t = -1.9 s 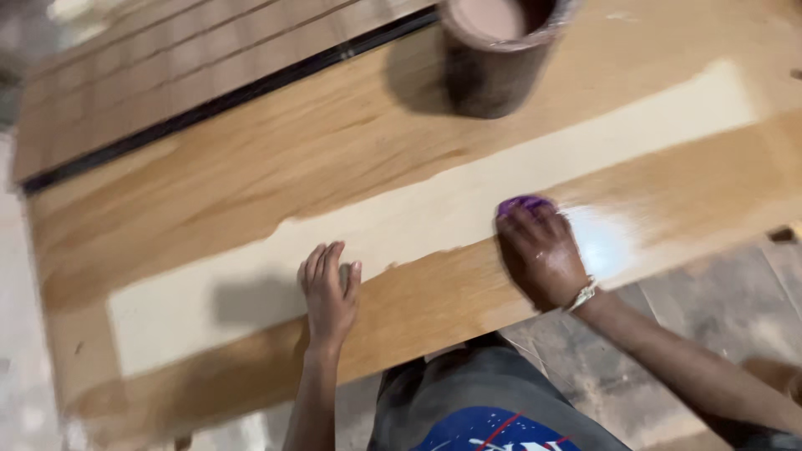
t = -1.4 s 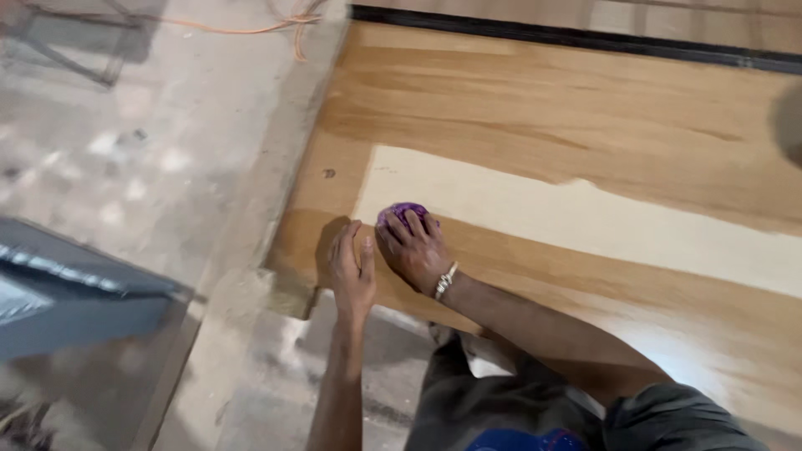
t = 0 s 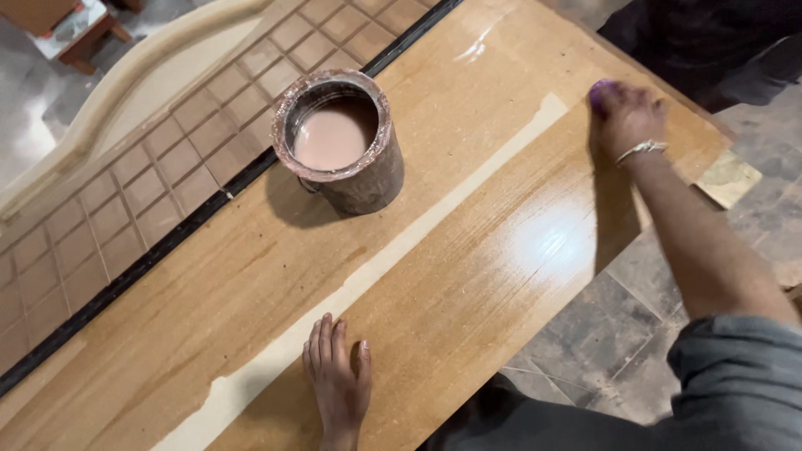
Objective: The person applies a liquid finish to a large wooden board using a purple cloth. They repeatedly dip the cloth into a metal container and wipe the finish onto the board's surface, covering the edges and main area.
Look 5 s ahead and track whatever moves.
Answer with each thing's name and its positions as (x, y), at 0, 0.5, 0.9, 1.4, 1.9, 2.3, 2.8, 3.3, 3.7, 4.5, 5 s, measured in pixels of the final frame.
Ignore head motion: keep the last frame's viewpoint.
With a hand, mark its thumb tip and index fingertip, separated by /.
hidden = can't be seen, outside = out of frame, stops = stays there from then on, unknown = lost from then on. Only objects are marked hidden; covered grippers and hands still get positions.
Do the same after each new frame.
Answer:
purple cloth: (606, 95) (457, 198) (231, 393) outside (298, 320) (522, 116) (633, 15) (365, 232) (166, 408) (167, 378) outside
left hand: (362, 345)/(342, 324) (345, 349)/(320, 331) outside outside (207, 424)/(166, 410) (369, 320)/(337, 292) (416, 284)/(385, 259) (331, 349)/(288, 337) outside outside outside
right hand: (599, 114)/(596, 96) (457, 233)/(441, 212) (251, 426)/(214, 414) outside (309, 350)/(287, 330) (520, 141)/(513, 114) (617, 43)/(614, 28) (382, 265)/(353, 249) (192, 449)/(151, 439) (191, 413)/(163, 404) outside

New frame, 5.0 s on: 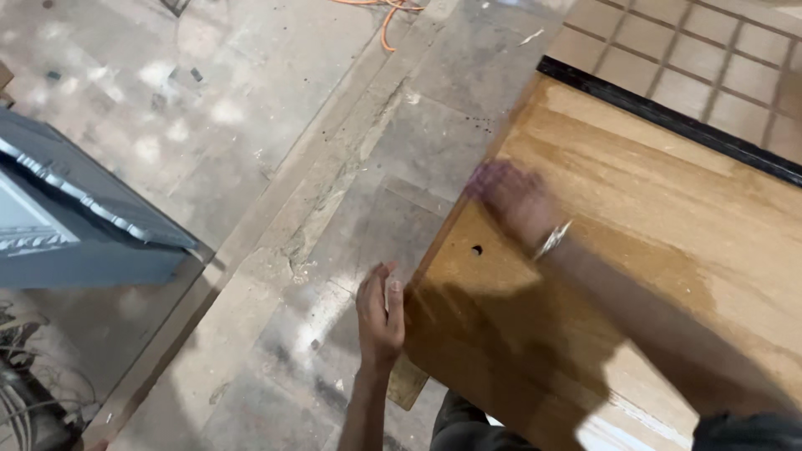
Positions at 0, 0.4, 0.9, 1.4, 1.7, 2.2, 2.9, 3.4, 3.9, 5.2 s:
purple cloth: (489, 179) (440, 238) (513, 107) (489, 157) (579, 104) outside outside outside outside outside
left hand: (393, 282)/(392, 264) (358, 260)/(364, 245) (467, 236)/(444, 208) (474, 238)/(445, 203) (461, 245)/(441, 218) (470, 244)/(449, 216) (658, 360)/(659, 321) (680, 376)/(682, 340) (639, 364)/(637, 327) (655, 381)/(647, 338)
right hand: (485, 206)/(476, 184) (458, 285)/(443, 267) (514, 132)/(505, 99) (495, 179)/(480, 144) (578, 123)/(568, 97) outside outside outside outside outside

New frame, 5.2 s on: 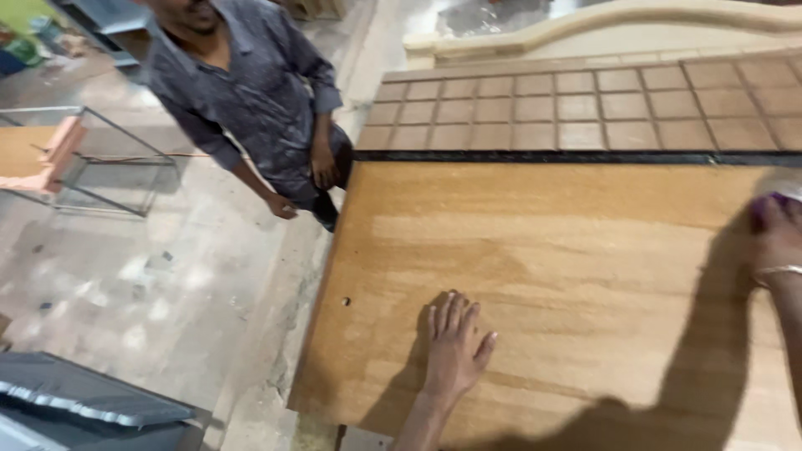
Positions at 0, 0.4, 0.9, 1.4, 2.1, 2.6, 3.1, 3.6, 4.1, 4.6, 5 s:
purple cloth: (772, 210) (514, 217) (447, 234) (777, 276) (367, 262) (781, 313) outside outside (753, 304) (607, 321) (664, 325)
left hand: (493, 335)/(475, 304) (478, 342)/(460, 315) (470, 343)/(454, 317) (487, 352)/(473, 320) (395, 361)/(380, 334) (539, 351)/(534, 317) (662, 369)/(652, 341) (611, 367)/(602, 349) (580, 370)/(579, 350) (503, 362)/(505, 344) (475, 367)/(475, 346)
right hand: (764, 226)/(773, 201) (499, 235)/(500, 208) (436, 258)/(430, 236) (747, 286)/(754, 259) (367, 291)/(349, 268) (768, 333)/(765, 302) outside outside (784, 311)/(773, 301) (589, 344)/(595, 314) (647, 332)/(652, 320)

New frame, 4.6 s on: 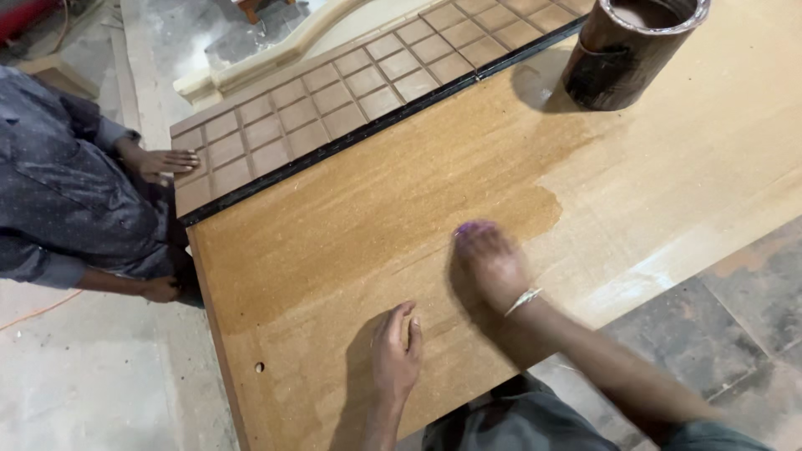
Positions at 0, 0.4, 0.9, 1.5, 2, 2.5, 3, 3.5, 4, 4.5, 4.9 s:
purple cloth: (475, 234) (508, 211) (410, 248) (371, 306) (569, 226) (296, 372) (566, 234) (441, 312) (396, 365) (651, 263) (384, 416)
left hand: (414, 318)/(409, 303) (396, 339)/(387, 321) (341, 388)/(330, 370) (310, 418)/(297, 402) (357, 407)/(334, 386) (314, 443)/(289, 427) (358, 430)/(335, 409) (334, 449)/(309, 432) (323, 444)/(304, 425) (352, 427)/(337, 409) (320, 449)/(293, 431)
right hand: (474, 260)/(464, 235) (501, 224)/(499, 213) (409, 270)/(396, 247) (373, 334)/(353, 312) (566, 252)/(557, 228) (302, 424)/(280, 390) (559, 251)/(554, 229) (444, 349)/(426, 326) (413, 397)/(383, 376) (637, 273)/(631, 260) outside/(367, 433)

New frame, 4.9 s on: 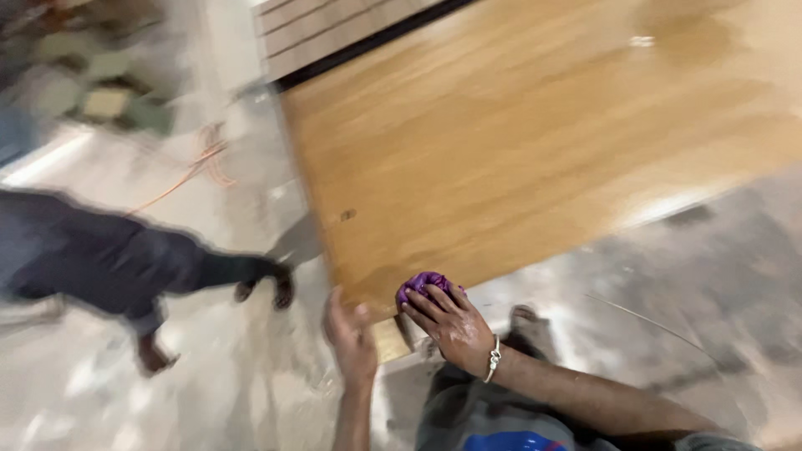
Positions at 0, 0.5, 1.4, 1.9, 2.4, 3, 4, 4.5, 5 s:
purple cloth: (424, 291) (314, 162) (289, 108) (359, 256) (686, 156) outside outside outside outside
left hand: (362, 308)/(336, 292) (307, 330)/(299, 315) (318, 317)/(318, 311) (331, 290)/(315, 279) (535, 225)/(523, 208) (650, 203)/(632, 189) outside outside outside
right hand: (434, 330)/(407, 303) (332, 179)/(301, 172) (309, 117)/(287, 112) (387, 289)/(353, 276) (668, 188)/(671, 155) outside outside outside outside

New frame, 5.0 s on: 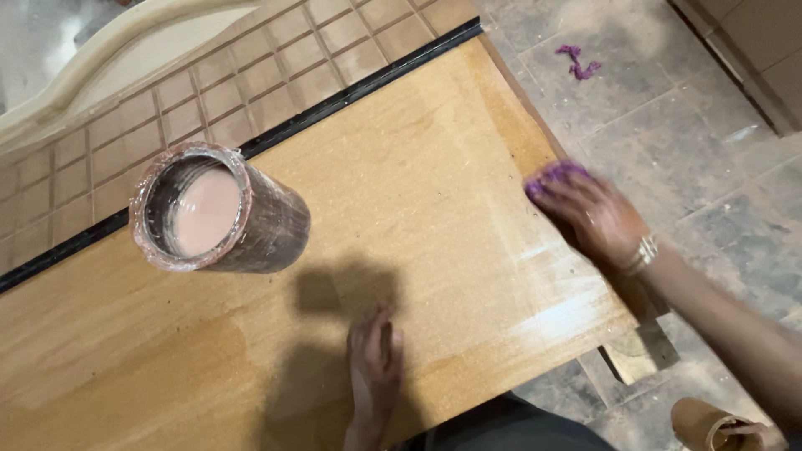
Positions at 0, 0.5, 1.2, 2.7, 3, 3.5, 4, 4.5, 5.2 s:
purple cloth: (555, 183) (554, 261) (185, 175) (292, 225) (167, 305) (460, 144) (201, 263) (317, 185) (161, 223)
metal can of finish: (222, 214) (222, 214) (223, 197) outside outside outside stops
left hand: (396, 329)/(391, 309) (240, 313)/(223, 301) (191, 192)/(164, 173) outside outside (149, 389)/(118, 368) (157, 392)/(130, 374) (249, 321)/(232, 298) (308, 283)/(295, 261)
right hand: (573, 208)/(537, 188) (565, 297)/(529, 266) (183, 171)/(179, 157) (295, 231)/(299, 227) (154, 330)/(147, 311) (464, 153)/(461, 138) (197, 289)/(185, 262) (315, 198)/(309, 187) (157, 255)/(143, 234)

